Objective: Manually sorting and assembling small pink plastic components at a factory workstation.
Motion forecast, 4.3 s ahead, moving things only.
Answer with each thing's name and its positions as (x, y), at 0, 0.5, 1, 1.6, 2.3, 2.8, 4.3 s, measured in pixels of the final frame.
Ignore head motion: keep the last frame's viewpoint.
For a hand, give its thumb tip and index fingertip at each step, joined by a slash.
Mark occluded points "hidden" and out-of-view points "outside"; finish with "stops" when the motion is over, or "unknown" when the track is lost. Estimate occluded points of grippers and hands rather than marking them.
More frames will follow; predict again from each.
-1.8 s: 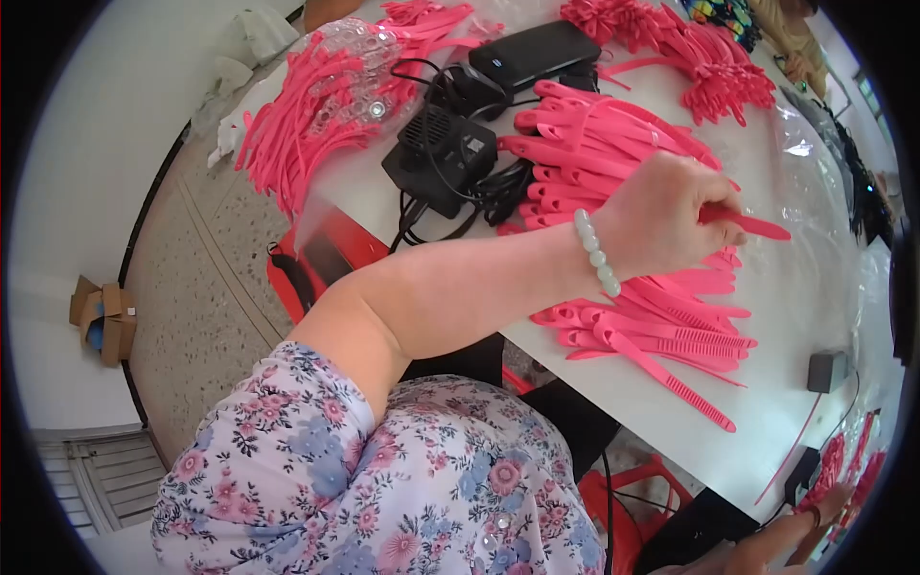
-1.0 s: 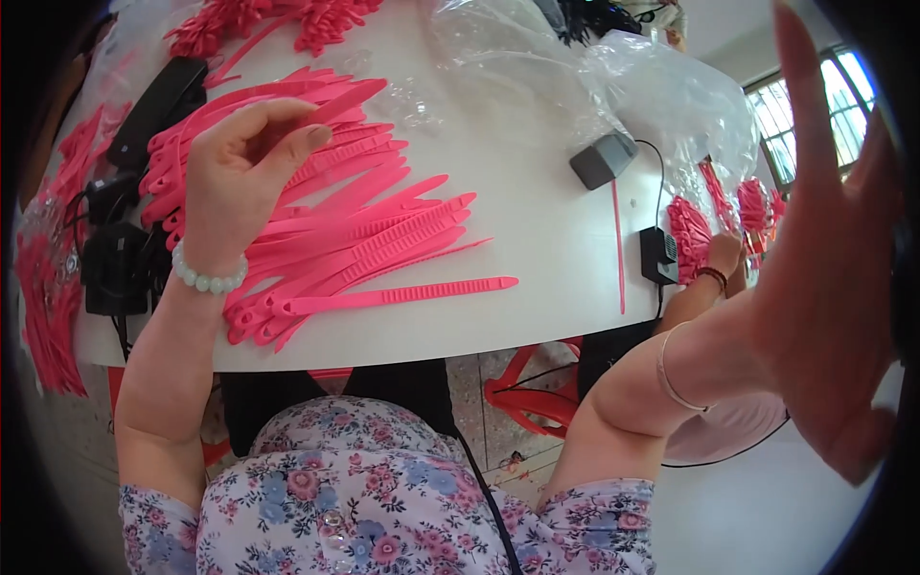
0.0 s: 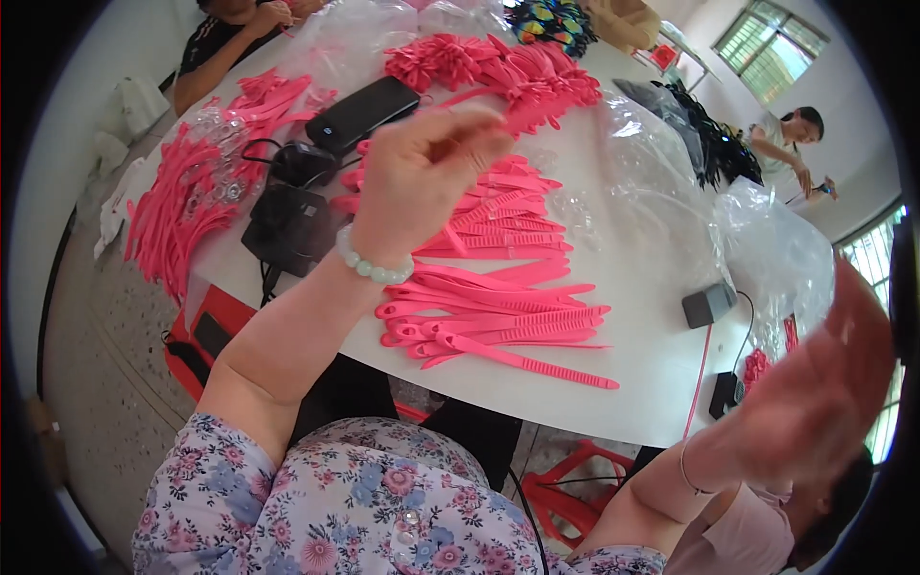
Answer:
pink plastic strap: (482, 139) (487, 193) hidden hidden hidden hidden hidden
pink plastic strap: hidden hidden hidden (568, 278) (556, 263) (553, 259) (532, 253)
left hand: (505, 143)/(496, 124) (501, 205)/(486, 188) (515, 191)/(503, 185) (547, 280)/(544, 268) (536, 266)/(549, 253) (558, 263)/(564, 235) (549, 264)/(554, 259)
right hand: (853, 387)/(858, 281) (629, 233)/(623, 218) (651, 253)/(647, 251) (674, 266)/(678, 268) (617, 247)/(606, 238) (601, 250)/(592, 243) (559, 264)/(560, 249)

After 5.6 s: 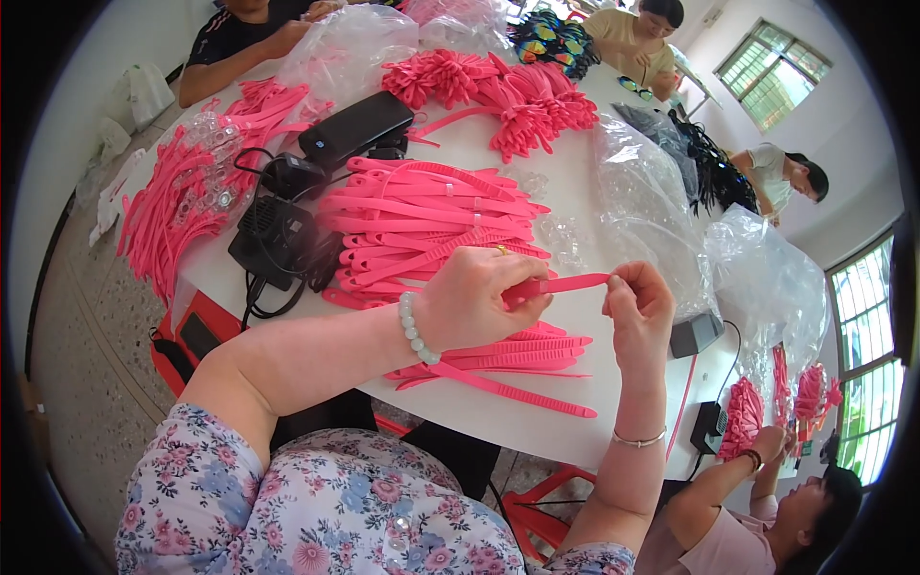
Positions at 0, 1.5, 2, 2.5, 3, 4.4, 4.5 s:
pink plastic strap: hidden (513, 301) (517, 299) (520, 293) (533, 270) (543, 297) (543, 297)
left hand: (543, 299)/(545, 278) (500, 322)/(490, 311) (500, 303)/(501, 288) (506, 297)/(515, 285) (538, 284)/(541, 261) (553, 315)/(564, 289) (553, 314)/(564, 289)
right hand: (613, 280)/(609, 281) (660, 292)/(660, 287) (641, 279)/(642, 269) (597, 278)/(597, 265) (597, 277)/(588, 263) (569, 298)/(567, 296) (571, 297)/(569, 296)

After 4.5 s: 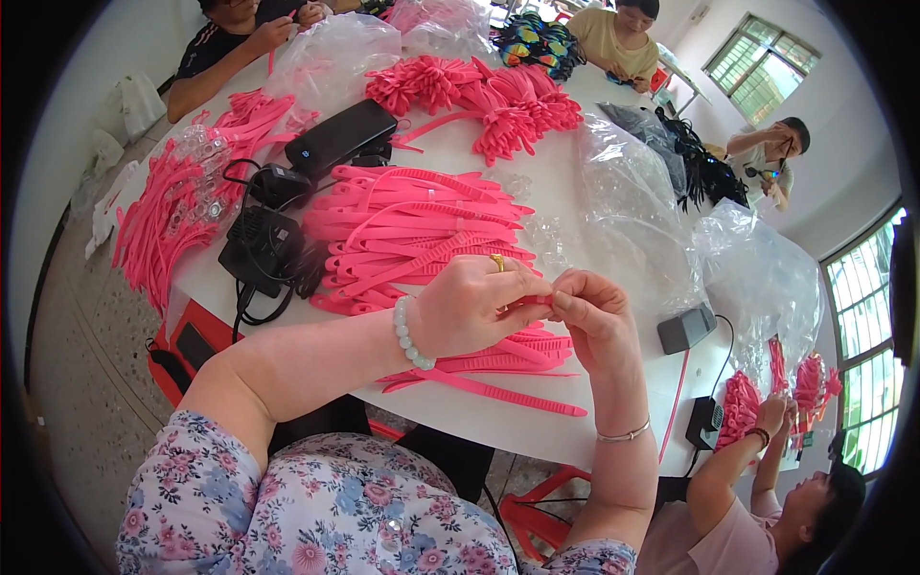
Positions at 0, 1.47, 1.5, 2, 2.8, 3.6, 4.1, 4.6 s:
pink plastic strap: (529, 299) (494, 202) (490, 211) hidden hidden hidden hidden hidden
pink plastic strap: hidden hidden hidden (517, 280) (468, 191) (486, 276) (478, 241) (482, 242)
left hand: (540, 315)/(549, 291) (494, 182)/(491, 151) (484, 206)/(482, 177) (529, 288)/(529, 277) (453, 186)/(482, 168) (471, 257)/(470, 243) (465, 249)/(467, 238) (466, 249)/(471, 235)
right hand: (558, 298)/(555, 297) (520, 309)/(521, 302) (519, 309)/(521, 302) (542, 296)/(541, 284) (646, 288)/(645, 284) (647, 279)/(650, 277) (527, 261)/(512, 237) (524, 253)/(514, 245)

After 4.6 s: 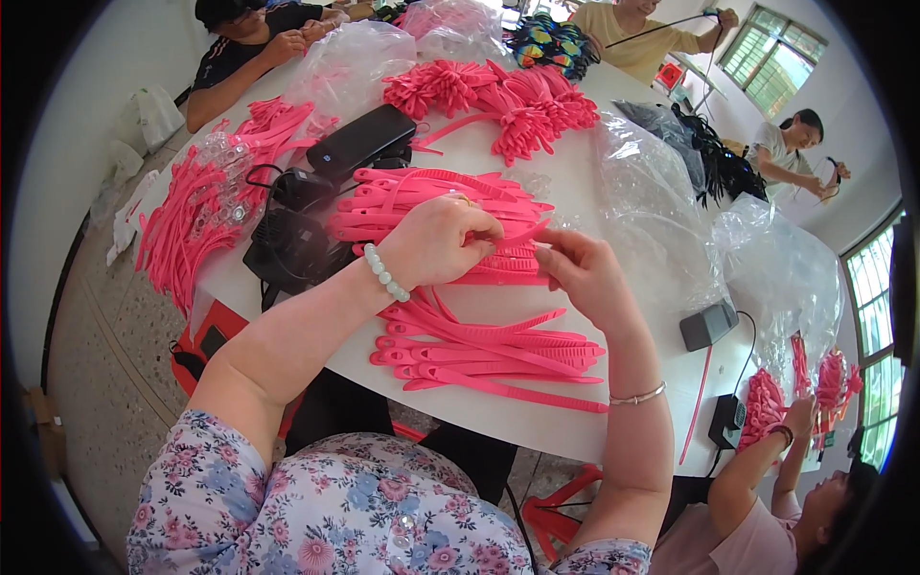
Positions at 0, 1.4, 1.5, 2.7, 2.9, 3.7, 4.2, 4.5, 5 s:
pink plastic strap: (503, 240) (545, 226) (533, 221) (538, 252) (539, 251) (538, 255) (543, 287) (548, 296) (553, 284)
left hand: (488, 246)/(492, 233) (538, 235)/(544, 232) (535, 232)/(545, 229) (528, 249)/(533, 239) (527, 247)/(531, 239) (520, 253)/(530, 244) (551, 316)/(562, 277) (556, 324)/(566, 285) (550, 299)/(549, 282)
right hand: (545, 249)/(535, 242) (617, 244)/(610, 245) (609, 251)/(602, 248) (584, 270)/(577, 257) (585, 269)/(579, 256) (567, 274)/(566, 267) (561, 295)/(570, 278) (570, 303)/(577, 292) (618, 279)/(633, 260)

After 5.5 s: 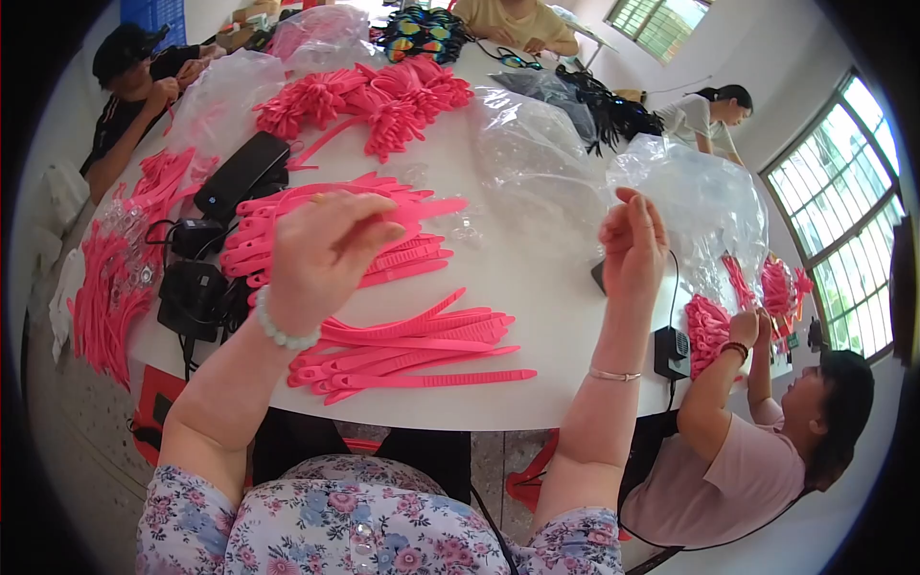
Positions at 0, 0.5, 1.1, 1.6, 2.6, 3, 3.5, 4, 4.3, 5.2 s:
pink plastic strap: (395, 214) (351, 230) hidden hidden hidden hidden hidden hidden hidden hidden
pink plastic strap: (385, 326) (385, 326) (424, 317) (399, 249) (421, 260) (419, 274) (437, 264) (365, 207) (360, 183) hidden
left hand: (397, 233)/(390, 210) (343, 246)/(335, 236) (426, 319)/(419, 299) (421, 243)/(432, 238) (423, 265)/(433, 250) (443, 284)/(444, 262) (441, 276)/(437, 263) (383, 221)/(376, 187) (363, 200)/(362, 181) (434, 320)/(430, 308)
right hand: (634, 200)/(615, 195) (567, 243)/(564, 246) (566, 231)/(573, 232) (484, 241)/(473, 241) (466, 255)/(460, 258) (469, 264)/(466, 270) (522, 239)/(522, 249) (633, 210)/(615, 210) (596, 254)/(590, 250) (527, 239)/(529, 234)

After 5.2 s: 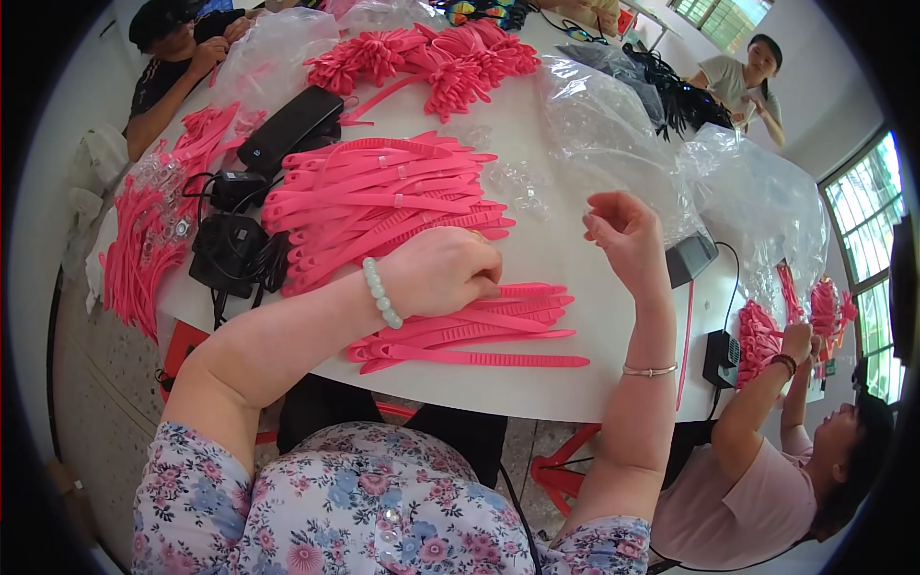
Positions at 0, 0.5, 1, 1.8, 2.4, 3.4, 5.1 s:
pink plastic strap: (496, 292) (495, 219) (486, 229) (492, 219) (493, 222) (488, 244) (424, 170)
small clear plastic clip: hidden (568, 213) (538, 231) (547, 215) (537, 223) (521, 233) hidden
left hand: (489, 291)/(485, 277) (485, 231)/(491, 213) (478, 236)/(516, 195) (476, 222)/(485, 215) (479, 222)/(486, 217) (503, 257)/(511, 212) (421, 196)/(426, 167)
right hand: (592, 214)/(595, 209) (578, 225)/(570, 208) (539, 245)/(529, 218) (550, 220)/(548, 207) (548, 217)/(530, 209) (529, 233)/(529, 242) (615, 185)/(600, 185)

